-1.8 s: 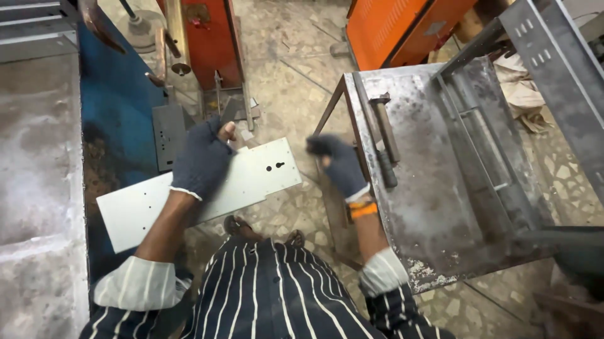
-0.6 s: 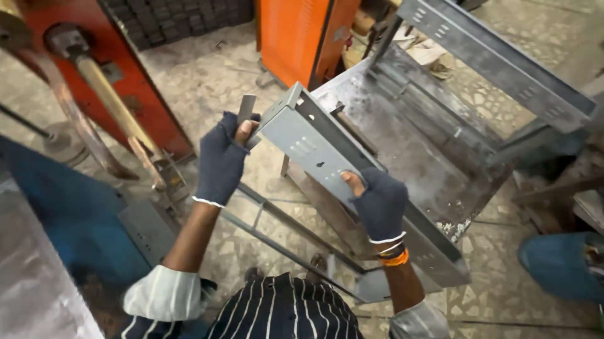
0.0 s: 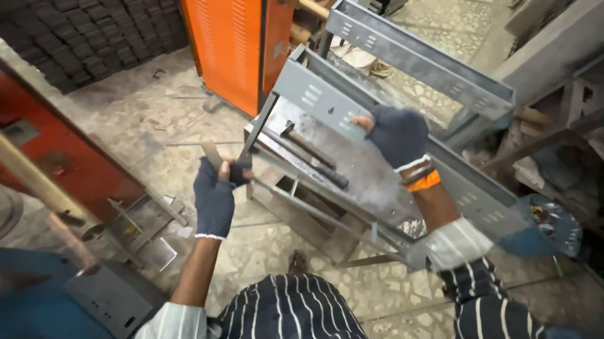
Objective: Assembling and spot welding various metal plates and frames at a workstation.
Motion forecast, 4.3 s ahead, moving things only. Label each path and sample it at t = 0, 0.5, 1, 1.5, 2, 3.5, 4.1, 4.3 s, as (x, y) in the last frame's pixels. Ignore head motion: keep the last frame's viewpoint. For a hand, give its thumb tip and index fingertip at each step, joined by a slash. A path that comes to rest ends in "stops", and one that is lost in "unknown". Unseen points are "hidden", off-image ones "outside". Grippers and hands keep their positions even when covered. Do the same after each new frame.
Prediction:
gray louvered metal frame: (377, 174) (419, 94) (418, 83) (418, 80) (412, 89) (420, 79) (345, 124) (345, 124)
small flat metal strip: (213, 156) (285, 157) (302, 147) (318, 150) (323, 154) (306, 173) (270, 181) (269, 189)
left hand: (224, 164)/(230, 162) (294, 165)/(296, 163) (310, 153)/(310, 151) (326, 155)/(326, 157) (330, 160)/(331, 158) (313, 178)/(315, 178) (277, 179)/(282, 183) (276, 189)/(277, 191)
right hand: (351, 118)/(373, 127) (365, 80)/(375, 69) (376, 71)/(375, 58) (376, 71)/(377, 59) (349, 141)/(367, 105) (360, 119)/(381, 92) (330, 185)/(323, 169) (328, 189)/(327, 177)

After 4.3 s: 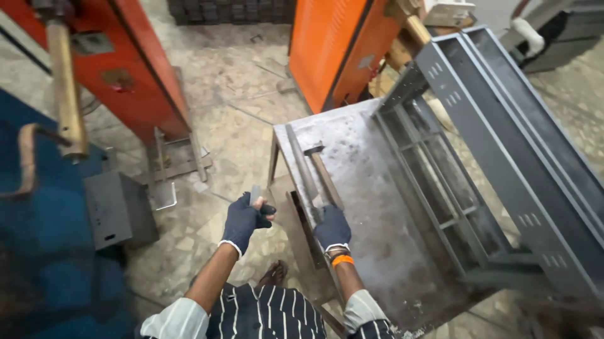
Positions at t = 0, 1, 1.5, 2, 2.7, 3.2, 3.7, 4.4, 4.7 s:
small flat metal strip: (255, 195) outside outside outside outside outside (81, 219) (188, 197) (177, 200)
long metal file with dark handle: (304, 174) outside outside outside outside outside (146, 249) (291, 155) (288, 145)
left hand: (261, 199)/(263, 200) outside outside outside outside outside (96, 221)/(95, 239) (196, 207)/(203, 211) (187, 205)/(195, 209)
right hand: (319, 223)/(324, 210) (109, 239)/(98, 211) (15, 239)/(23, 218) (27, 226)/(38, 203) outside (22, 231)/(31, 204) (176, 287)/(195, 268) (299, 193)/(309, 188) (305, 184)/(308, 181)

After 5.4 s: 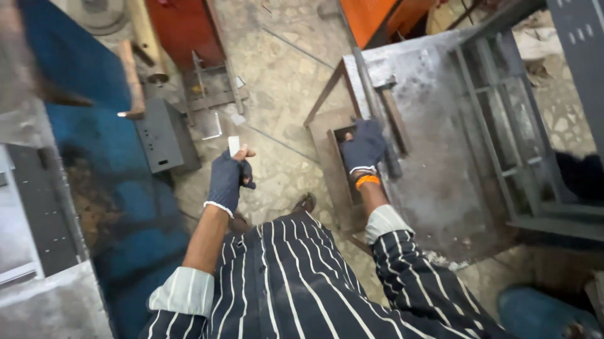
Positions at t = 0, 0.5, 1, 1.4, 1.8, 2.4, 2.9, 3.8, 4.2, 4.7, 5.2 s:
small flat metal strip: (234, 146) (93, 197) hidden hidden hidden (212, 180) (233, 217) (160, 206) (114, 184) (58, 125) (65, 117)
long metal file with dark handle: (373, 108) (362, 135) stops
gray louvered metal frame: (28, 215) (28, 215) outside outside (38, 239) (268, 183) (268, 190) (186, 169) (157, 174) (165, 177) (165, 170)
left hand: (244, 148)/(251, 156) (102, 196)/(115, 192) (19, 208)/(8, 211) (47, 208)/(45, 209) (166, 180)/(164, 178) (228, 178)/(242, 189) (237, 201)/(250, 216) (154, 199)/(185, 215) (112, 180)/(145, 186) (55, 133)/(57, 128) (60, 127)/(62, 112)
right hand: (349, 134)/(362, 122) (174, 209)/(161, 199) (69, 217)/(69, 200) (93, 193)/(96, 177) (163, 153)/(156, 154) (248, 146)/(235, 136) (236, 170)/(230, 157) (151, 148)/(179, 99) (134, 186)/(124, 113) (138, 184)/(129, 114) (133, 183)/(128, 112)

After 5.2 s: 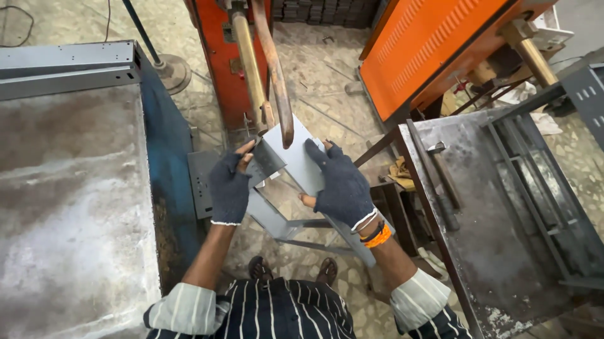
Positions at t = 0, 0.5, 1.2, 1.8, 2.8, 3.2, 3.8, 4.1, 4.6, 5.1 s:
gray louvered metal frame: (310, 193) (310, 191) (314, 194) (316, 193) (334, 197) (336, 197) (340, 203) stops
left hand: (249, 154)/(251, 143) (250, 150)/(251, 139) (266, 133)/(261, 119) (270, 134)/(264, 124) (278, 153)/(264, 142) (273, 153)/(267, 148) (270, 161)/(267, 151) (274, 167)/(268, 152) (274, 159)/(269, 148) (280, 157)/(269, 148)
right hand: (303, 200)/(308, 142) (303, 198)/(311, 140) (306, 201)/(310, 144) (300, 196)/(312, 139) (308, 202)/(314, 147) (310, 203)/(314, 148) (312, 208)/(316, 153) (315, 212)/(318, 153) (310, 205)/(308, 151) (310, 204)/(308, 153)

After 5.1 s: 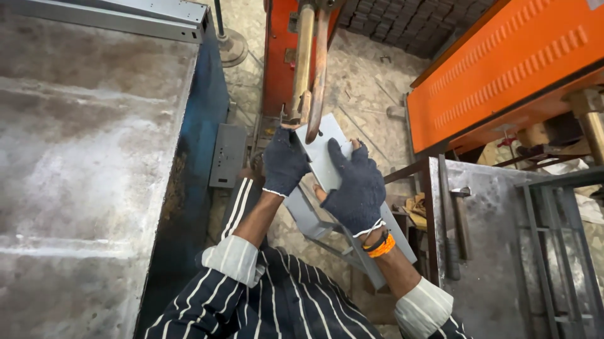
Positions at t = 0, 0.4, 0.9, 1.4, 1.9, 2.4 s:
gray louvered metal frame: (342, 200) (349, 197) (349, 195) (349, 194) (346, 192) (352, 185)
left hand: (303, 141)/(296, 128) (301, 141)/(296, 129) (301, 145)/(298, 129) (316, 150)/(274, 103) (318, 156)/(283, 99) (316, 160)/(279, 103)
right hand: (317, 190)/(331, 141) (322, 190)/(335, 140) (319, 188)/(336, 142) (320, 187)/(336, 137) (316, 182)/(334, 133) (323, 179)/(335, 131)

